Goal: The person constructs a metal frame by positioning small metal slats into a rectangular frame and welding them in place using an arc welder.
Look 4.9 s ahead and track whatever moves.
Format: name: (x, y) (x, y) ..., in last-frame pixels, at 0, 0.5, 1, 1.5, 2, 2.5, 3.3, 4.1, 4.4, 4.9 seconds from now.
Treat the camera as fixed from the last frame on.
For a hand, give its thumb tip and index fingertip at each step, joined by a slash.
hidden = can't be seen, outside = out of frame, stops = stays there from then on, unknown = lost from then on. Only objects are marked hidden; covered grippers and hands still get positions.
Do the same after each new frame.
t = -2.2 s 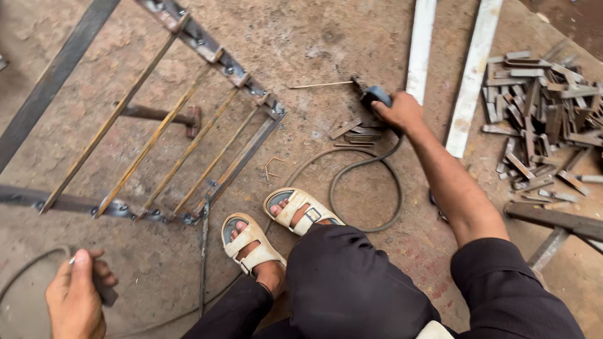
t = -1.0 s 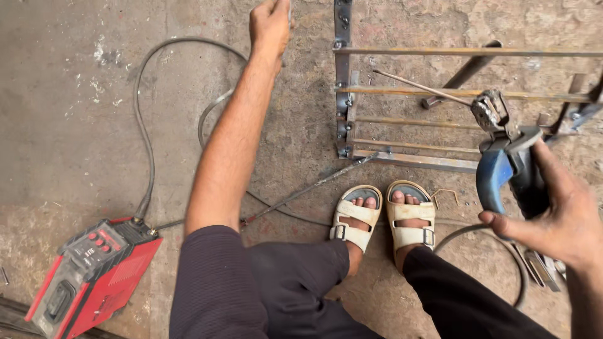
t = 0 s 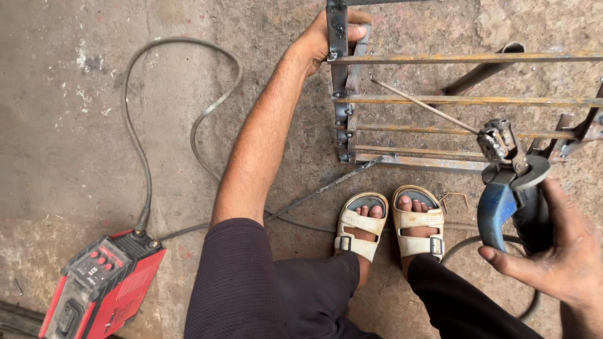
blue-handled electrode holder with welding rod: (515, 188) (528, 191) (513, 198) (511, 196) (508, 199) (508, 201) (507, 202) (507, 201) (504, 202) (483, 201)
small flat metal slat: (359, 55) (368, 60) (370, 64) (370, 65) (366, 68) (365, 67) (368, 69) stops
left hand: (365, 32)/(363, 18) (365, 30)/(359, 32) (365, 36)/(357, 39) (366, 37)/(360, 41) (363, 37)/(358, 40) (366, 38)/(359, 37) (367, 40)/(359, 37) (368, 42)/(359, 40) stops
right hand: (486, 250)/(518, 176) (490, 254)/(516, 182) (476, 254)/(523, 180) (476, 253)/(523, 181) (472, 254)/(523, 183) (470, 256)/(523, 184) (468, 261)/(530, 188) (468, 259)/(528, 188) (466, 261)/(528, 190) (451, 261)/(510, 189)

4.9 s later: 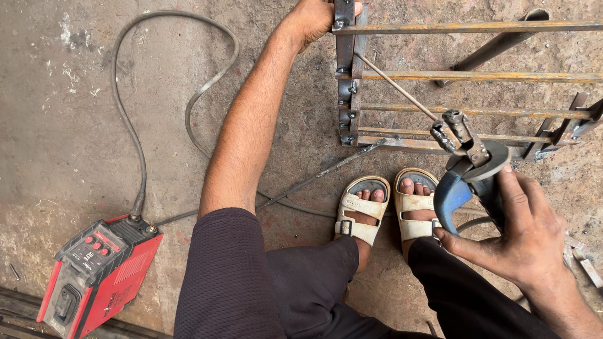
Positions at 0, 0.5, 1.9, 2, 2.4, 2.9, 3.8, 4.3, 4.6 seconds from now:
blue-handled electrode holder with welding rod: (478, 175) (472, 178) outside outside outside outside stops
small flat metal slat: (359, 42) (362, 44) (372, 52) (367, 51) (367, 53) (367, 41) stops
small flat metal slat: hidden hidden hidden hidden hidden hidden (454, 203) (451, 170) (459, 173)
small flat metal slat: hidden hidden hidden hidden hidden hidden (523, 238) (480, 226) (514, 226)
left hand: (362, 10)/(354, 9) (365, 10)/(358, 9) (378, 18)/(372, 10) (369, 19)/outside (334, 15)/(331, 13) (332, 26)/(327, 31) (471, 172)/(487, 182) (443, 158)/(467, 164) (455, 169)/(471, 179)

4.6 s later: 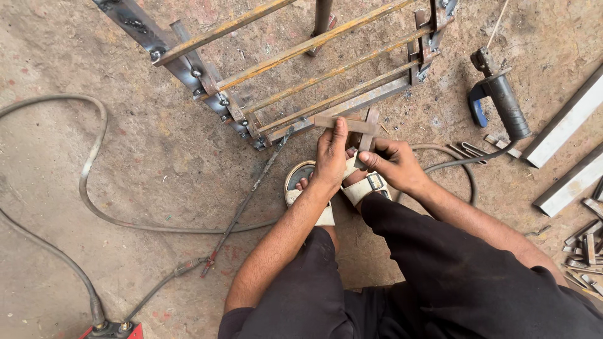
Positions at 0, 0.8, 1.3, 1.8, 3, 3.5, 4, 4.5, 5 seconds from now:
blue-handled electrode holder with welding rod: (498, 97) (498, 97) hidden hidden (403, 71) (400, 78) (396, 82) stops
small flat metal slat: (345, 124) (324, 138) (170, 120) outside (161, 6) (174, 15) (184, 15) stops
small flat metal slat: (367, 137) (450, 117) (403, 87) stops
left hand: (339, 123)/(357, 124) (315, 124)/(332, 134) (175, 104)/(182, 105) outside outside outside outside outside outside
right hand: (363, 157)/(358, 156) (451, 105)/(458, 105) unknown

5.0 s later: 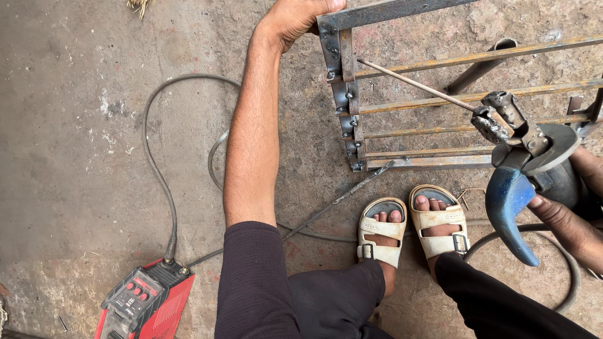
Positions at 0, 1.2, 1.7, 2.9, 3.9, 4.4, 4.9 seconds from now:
blue-handled electrode holder with welding rod: (534, 168) (505, 166) (487, 165) (481, 167) hidden hidden outside
small flat metal slat: (347, 54) (347, 56) (342, 58) (339, 65) (329, 60) (328, 139) (328, 139)
left hand: (340, 6)/(335, 13) (341, 10)/(337, 13) (339, 10)/(335, 16) (339, 11)/(336, 16) (339, 2)/(331, 12) outside/(322, 5) (221, 24)/(224, 22)
right hand: (528, 198)/(537, 153) (506, 196)/(526, 147) (490, 193)/(513, 140) (483, 191)/(509, 142) unknown

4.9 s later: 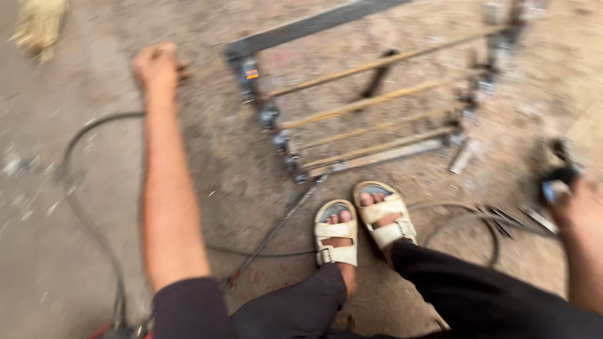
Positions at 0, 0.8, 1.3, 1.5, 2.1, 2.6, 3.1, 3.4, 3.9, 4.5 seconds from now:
blue-handled electrode holder with welding rod: (563, 181) outside stops
rectangular metal frame with pivoting bars: (372, 94) (372, 94) (424, 95) (426, 101) (432, 82) (438, 66) (422, 67) (422, 58) (424, 51) (415, 72)
grounding rod on welder cable: (275, 231) (275, 231) (275, 231) (275, 231) (275, 231) (275, 231) (275, 231) (305, 193) (310, 201) hidden
left hand: (169, 50)/(171, 49) (226, 90)/(224, 60) (324, 156)/(312, 134) (330, 156)/(316, 132) (334, 156)/(322, 135) (271, 141)/(254, 135) (271, 128)/(264, 120) (338, 162)/(328, 153) (353, 166)/(342, 161) (319, 122)/(311, 114)
right hand: (544, 194)/(571, 176) outside (448, 206)/(432, 165) (448, 199)/(439, 154) (415, 213)/(406, 171) (446, 202)/(476, 170) (456, 187)/(477, 146) (484, 158)/(508, 105) (489, 151)/(513, 94) (484, 159)/(499, 93)

